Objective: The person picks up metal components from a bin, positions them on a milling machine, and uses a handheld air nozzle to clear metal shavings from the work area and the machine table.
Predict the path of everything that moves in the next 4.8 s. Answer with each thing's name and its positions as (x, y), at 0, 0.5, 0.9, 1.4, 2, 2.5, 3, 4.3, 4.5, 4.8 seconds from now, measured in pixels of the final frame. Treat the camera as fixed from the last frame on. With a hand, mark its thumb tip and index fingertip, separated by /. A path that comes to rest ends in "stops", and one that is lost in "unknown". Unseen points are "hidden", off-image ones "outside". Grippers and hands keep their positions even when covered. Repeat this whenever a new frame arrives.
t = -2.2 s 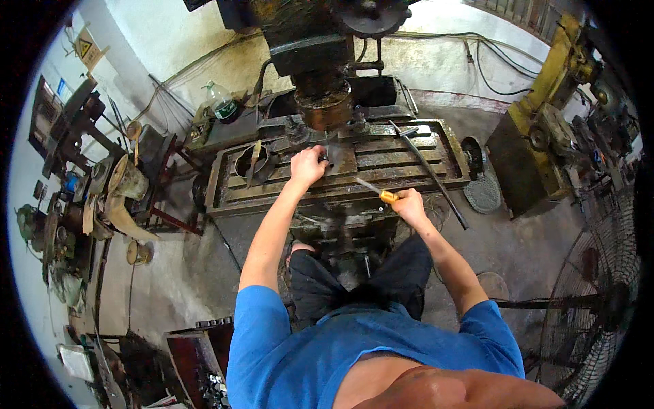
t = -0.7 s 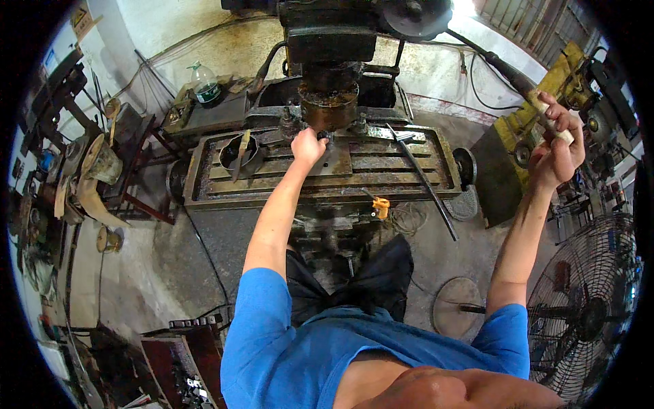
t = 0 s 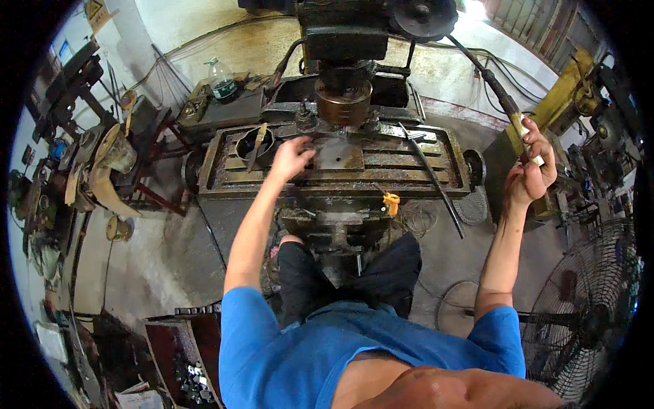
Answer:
yellow air blow gun: (391, 201) (391, 201) (391, 201) (391, 201) (391, 201) (391, 201) (390, 200) (360, 175) (331, 237) (289, 280)
long feed lever with pale grip: (504, 100) (522, 117) (493, 101) (507, 105) (504, 92) (536, 45) (535, 22) stops
small metal block: (308, 149) (152, 325) (183, 363) hidden hidden hidden hidden hidden hidden hidden
small metal block: hidden hidden hidden (196, 370) (135, 277) (182, 231) (157, 251) (176, 268) (204, 257) (236, 259)
left hand: (315, 154)/(309, 143) (154, 321)/(150, 316) (192, 365)/(184, 369) (205, 371)/(198, 374) (130, 279)/(130, 274) (178, 232)/(180, 228) (156, 251)/(156, 248) (166, 260)/(174, 266) (195, 251)/(200, 247) (227, 252)/(232, 249)
right hand: (532, 160)/(529, 153) (540, 150)/(539, 134) (522, 147)/(518, 135) (526, 139)/(525, 125) (537, 153)/(534, 145) (584, 64)/(576, 51) (396, 212)/(393, 211) (371, 191)/(379, 186) (358, 252)/(362, 240) (316, 288)/(317, 276)

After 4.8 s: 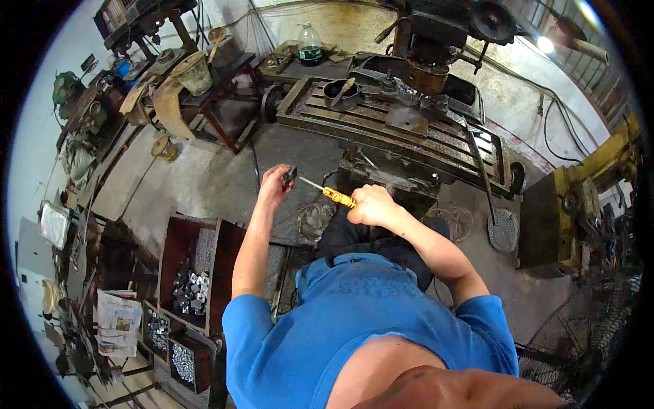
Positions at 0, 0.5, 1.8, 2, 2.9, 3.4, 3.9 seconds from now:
yellow air blow gun: (338, 197) (357, 191) (438, 177) stops
long feed lever with pale grip: (570, 42) hidden hidden hidden (560, 98) (552, 107) (550, 101)
small metal block: (290, 176) (305, 168) (406, 113) (412, 110) (409, 107) (405, 106) hidden
left hand: (285, 166)/(289, 167) (306, 157)/(308, 158) (403, 116)/(405, 111) (410, 115)/(409, 109) (410, 114)/(399, 109) (406, 112)/(397, 107) (335, 107)/(332, 96)
right hand: (358, 216)/(361, 208) (380, 213)/(381, 204) (442, 197)/(444, 192) (452, 200)/(453, 193) (578, 129)/(580, 127) (562, 143)/(566, 141) (564, 136)/(566, 132)

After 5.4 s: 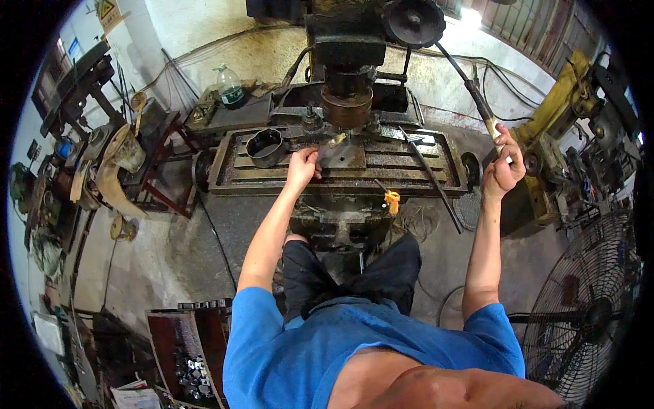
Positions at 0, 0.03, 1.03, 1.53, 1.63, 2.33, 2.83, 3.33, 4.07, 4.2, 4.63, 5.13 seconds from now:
yellow air blow gun: (391, 198) (391, 198) (391, 198) (391, 198) (391, 198) (391, 198) (387, 203) (367, 168) (323, 245) (300, 261) (287, 271) (302, 271)
long feed lever with pale grip: (480, 104) (481, 104) (496, 94) (505, 70) (506, 58) (509, 24) stops
wooden-handled oil brush: (330, 146) (330, 146) (341, 146) (343, 140) (342, 138) (262, 136) (265, 142) stops
small metal block: hidden hidden hidden hidden hidden hidden (221, 183) (202, 221) (282, 212) (261, 234) hidden hidden
left hand: (317, 152)/(320, 149) (317, 152)/(320, 149) (328, 154)/(328, 150) (331, 148)/(331, 142) (329, 146)/(329, 140) (261, 146)/(258, 143) (227, 183)/(218, 177) (208, 221)/(203, 216) (253, 235)/(254, 226) (255, 242)/(257, 232) (178, 335)/(170, 327) (186, 386)/(179, 386)
right hand: (502, 154)/(501, 156) (501, 155)/(500, 157) (516, 142)/(517, 141) (544, 106)/(540, 101) (552, 83)/(545, 80) (412, 221)/(412, 209) (381, 223)/(383, 218) (380, 185)/(387, 182) (345, 258)/(350, 248) (331, 267)/(335, 258) (314, 274)/(314, 262) (326, 273)/(326, 262)

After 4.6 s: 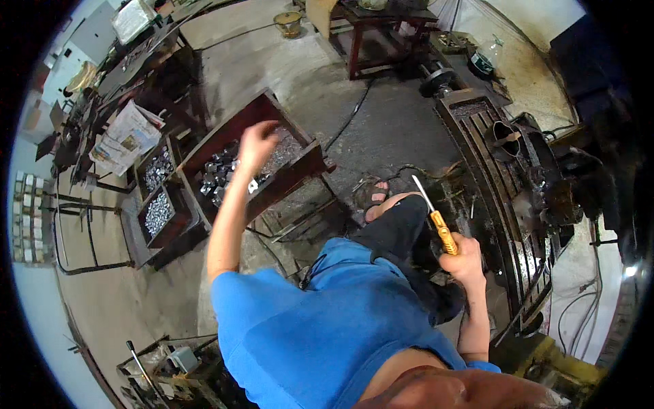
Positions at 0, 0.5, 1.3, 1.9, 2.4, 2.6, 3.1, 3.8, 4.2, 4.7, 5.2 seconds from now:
yellow air blow gun: (442, 231) (441, 242) (439, 236) (499, 252) (529, 289) (503, 275) stops
long feed lever with pale grip: hidden hidden hidden hidden hidden hidden hidden (610, 324) (608, 328) (597, 326) (583, 336)
small metal block: hidden (206, 165) (311, 102) (479, 180) (524, 212) (520, 210) (531, 206) (529, 203) (530, 204) (529, 201) (438, 130)
left hand: (276, 137)/(277, 122) (208, 169)/(201, 161) (319, 111)/(312, 97) (475, 187)/(479, 171) (517, 215)/(527, 208) (515, 210)/(523, 206) (527, 211)/(528, 204) (525, 208)/(522, 196) (527, 209)/(523, 198) (528, 208)/(525, 197) (444, 141)/(446, 133)
right hand: (446, 255)/(452, 247) (445, 262)/(451, 255) (439, 260)/(444, 246) (486, 276)/(488, 272) (515, 297)/(520, 285) (493, 283)/(494, 280) (496, 317)/(501, 309) unknown

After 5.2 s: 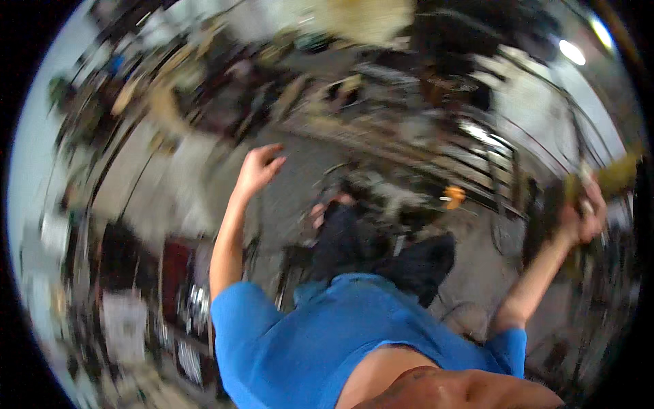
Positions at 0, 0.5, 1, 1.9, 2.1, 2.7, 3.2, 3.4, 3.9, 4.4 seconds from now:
yellow air blow gun: (453, 195) (453, 195) (453, 195) (453, 195) (453, 195) (453, 195) (477, 185) (437, 161) (437, 138) (440, 192)
long feed lever with pale grip: (580, 153) (565, 130) (573, 135) (589, 126) (605, 120) hidden hidden hidden hidden hidden
small metal block: hidden hidden (197, 320) (266, 129) (308, 120) (308, 157) (281, 163) (291, 166) (304, 161) (398, 140)
left hand: (283, 160)/(283, 150) (193, 313)/(187, 313) (204, 325)/(198, 325) (254, 134)/(261, 125) (305, 124)/(308, 112) (299, 146)/(305, 146) (275, 156)/(279, 157) (284, 158)/(290, 161) (315, 165)/(310, 157) (401, 147)/(395, 129)
right hand: (584, 202)/(589, 186) (582, 188)/(585, 174) (590, 187)/(590, 173) (615, 188)/(612, 170) unknown

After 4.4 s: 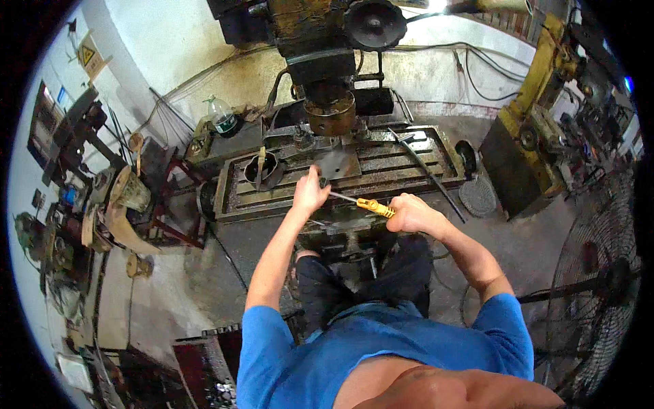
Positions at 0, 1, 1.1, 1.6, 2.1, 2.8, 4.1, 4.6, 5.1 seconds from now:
yellow air blow gun: (374, 208) (390, 203) stops
long feed lever with pale grip: (472, 5) (472, 5) (472, 5) (476, 31) (469, 69) (469, 78) (463, 86) (456, 91) (463, 91)
wooden-handled oil brush: (260, 167) (260, 167) (260, 167) (260, 167) (260, 167) (260, 165) (330, 160) stops
small metal block: (323, 182) (337, 149) (338, 146) (334, 147) (333, 146) hidden hidden hidden hidden
left hand: (328, 187)/(317, 174) (337, 155)/(335, 149) (336, 153)/(332, 148) (336, 151)/(328, 148) (336, 149)/(326, 151) (265, 174)/(250, 164) (315, 166)/(319, 164) (311, 168)/(315, 167) (311, 166)/(313, 167)
right hand: (396, 223)/(399, 217) (409, 212)/(407, 205) (423, 206)/(418, 195) (548, 50)/(520, 23) (517, 112)/(505, 94) (507, 127)/(503, 107) (499, 139)/(494, 121) (490, 146)/(487, 135) (497, 142)/(490, 123)

